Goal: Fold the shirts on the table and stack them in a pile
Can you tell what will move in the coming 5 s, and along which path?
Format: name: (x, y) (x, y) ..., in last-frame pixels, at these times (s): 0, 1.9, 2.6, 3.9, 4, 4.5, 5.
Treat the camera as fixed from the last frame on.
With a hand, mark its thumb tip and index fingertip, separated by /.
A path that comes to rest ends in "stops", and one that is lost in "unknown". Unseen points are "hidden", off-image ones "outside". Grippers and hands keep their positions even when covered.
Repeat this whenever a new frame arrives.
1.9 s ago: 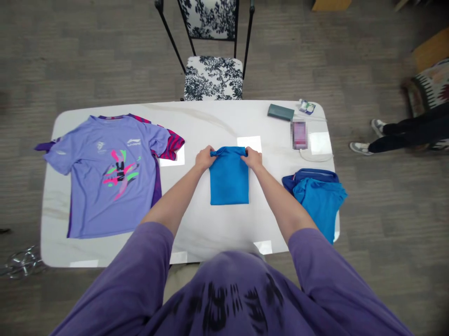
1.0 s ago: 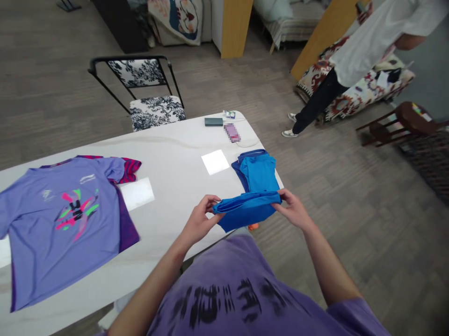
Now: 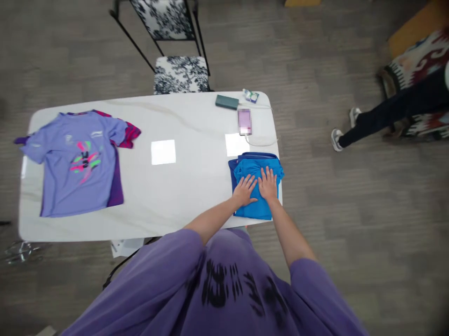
lavender printed T-shirt: (79, 161) (81, 162) (98, 168) (187, 178) (184, 177) (188, 170) (189, 169)
left hand: (262, 197)/(260, 184) (88, 196)/(89, 195) (94, 215)/(99, 213) (152, 184)/(151, 173) (153, 170)/(151, 160) (165, 132)/(164, 122) (140, 141)/(136, 133)
right hand: (260, 177)/(259, 171) (92, 127)/(100, 126) (124, 103)/(130, 103) (172, 181)/(174, 168) (174, 169)/(178, 156) (178, 130)/(186, 120) (211, 135)/(218, 126)

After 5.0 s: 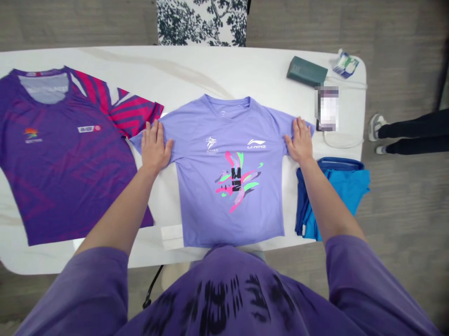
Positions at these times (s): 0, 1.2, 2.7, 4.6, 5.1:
lavender printed T-shirt: (230, 173) (229, 198) (220, 189) (252, 189) (253, 179)
left hand: (174, 141)/(163, 124) (199, 246)/(189, 220) (140, 155)/(134, 145) (261, 138)/(257, 128) (255, 164)/(260, 142)
right hand: (286, 134)/(294, 118) (257, 240)/(260, 220) (203, 250)/(203, 249) (242, 249)/(244, 239) (222, 228)/(230, 215)

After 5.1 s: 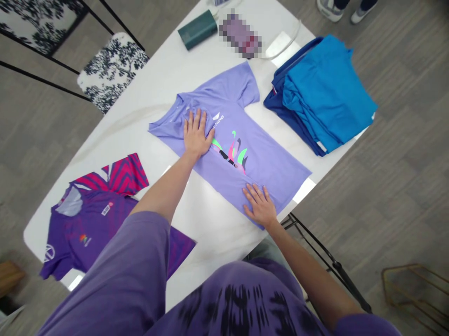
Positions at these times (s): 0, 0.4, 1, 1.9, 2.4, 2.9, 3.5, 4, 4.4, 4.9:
lavender printed T-shirt: (230, 145) (230, 147) (248, 147) (237, 153) (219, 164) (213, 156) (226, 170) (230, 184) (229, 177) (229, 172)
left hand: (218, 131)/(207, 112) (217, 129)/(210, 109) (262, 76)/(252, 74) (190, 80)/(195, 92) (186, 135)/(176, 129) (208, 122)/(193, 108) (238, 229)/(230, 213) (264, 265)/(265, 254) (276, 245)/(271, 239) (285, 236)/(277, 233)
right hand: (245, 206)/(242, 190) (246, 207)/(239, 193) (315, 172)/(312, 165) (301, 203)/(298, 205) (267, 206)/(262, 201) (246, 186)/(238, 169) (249, 192)/(241, 172) (300, 223)/(296, 212) (300, 221)/(289, 215) (290, 225)/(282, 215)

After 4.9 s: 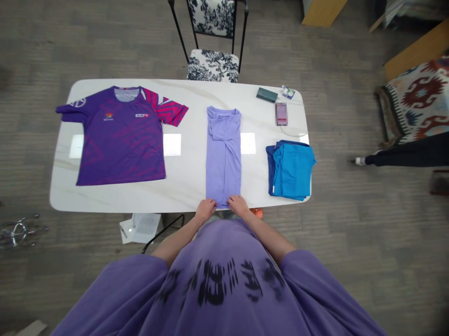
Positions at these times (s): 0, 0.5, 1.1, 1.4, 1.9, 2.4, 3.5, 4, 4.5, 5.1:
lavender printed T-shirt: (224, 157) (224, 156) (224, 164) (222, 174) (223, 149) (224, 152) (223, 151) (263, 194) (293, 171) (296, 173)
left hand: (219, 210)/(216, 207) (214, 209)/(217, 204) (211, 217)/(210, 215) (200, 224)/(203, 224) (210, 126)/(206, 125) (224, 141)/(222, 130) (210, 137)/(206, 136) (247, 190)/(241, 185) (290, 148)/(283, 145) (237, 192)/(230, 190)
right hand: (226, 208)/(227, 201) (234, 209)/(231, 204) (233, 215)/(234, 210) (236, 222)/(232, 221) (240, 130)/(240, 126) (225, 139)/(227, 129) (239, 143)/(240, 143) (302, 199)/(302, 197) (323, 152)/(325, 149) (294, 158)/(292, 155)

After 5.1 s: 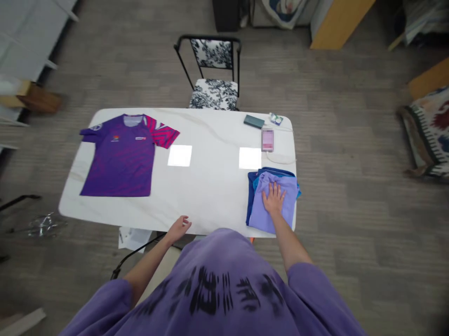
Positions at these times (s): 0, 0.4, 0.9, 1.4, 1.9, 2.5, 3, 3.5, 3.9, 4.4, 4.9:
dark purple jersey with pink-striped sleeve: (125, 156) (125, 156) (125, 160) (130, 158) (146, 169) (187, 179) (187, 179) (189, 176) (187, 177) (189, 177) (191, 174)
left hand: (194, 222)/(188, 219) (124, 217)/(124, 218) (124, 178)/(126, 169) (138, 182)/(132, 169) (162, 194)/(154, 181) (208, 215)/(209, 201) (156, 164)/(153, 158) (159, 146)/(159, 137) (159, 146)/(159, 137) (161, 147)/(161, 137) (163, 149)/(161, 137)
right hand: (263, 191)/(264, 186) (244, 189)/(250, 186) (146, 160)/(156, 155) (142, 132)/(152, 124) (163, 141)/(170, 132) (211, 153)/(216, 144) (193, 171)/(199, 160) (182, 172)/(189, 162) (182, 172)/(190, 163) (207, 145)/(214, 139) (210, 146)/(217, 138)

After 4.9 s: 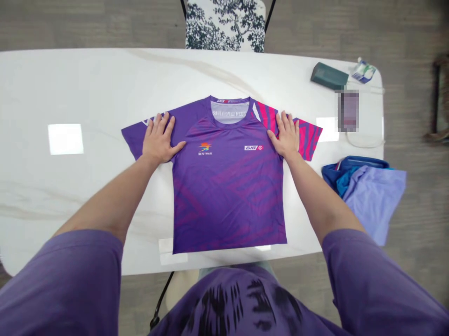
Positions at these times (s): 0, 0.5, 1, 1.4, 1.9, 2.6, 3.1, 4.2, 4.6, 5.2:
dark purple jersey with pink-striped sleeve: (229, 175) (231, 187) (233, 193) (222, 189) (220, 184) (222, 187) (247, 190) (251, 187) (254, 190) (238, 187)
left hand: (187, 144)/(175, 119) (205, 215)/(200, 187) (198, 281)/(199, 249) (108, 178)/(104, 168) (125, 143)/(117, 141) (130, 137)/(127, 133) (237, 99)/(231, 103) (326, 146)/(316, 137) (323, 139)/(315, 134) (229, 110)/(226, 118)
right hand: (269, 130)/(277, 115) (269, 218)/(275, 196) (279, 259)/(275, 236) (227, 283)/(223, 275) (155, 265)/(161, 266) (169, 267)/(166, 265) (219, 273)/(214, 270) (295, 237)/(298, 234) (297, 240)/(292, 239) (242, 259)/(236, 256)

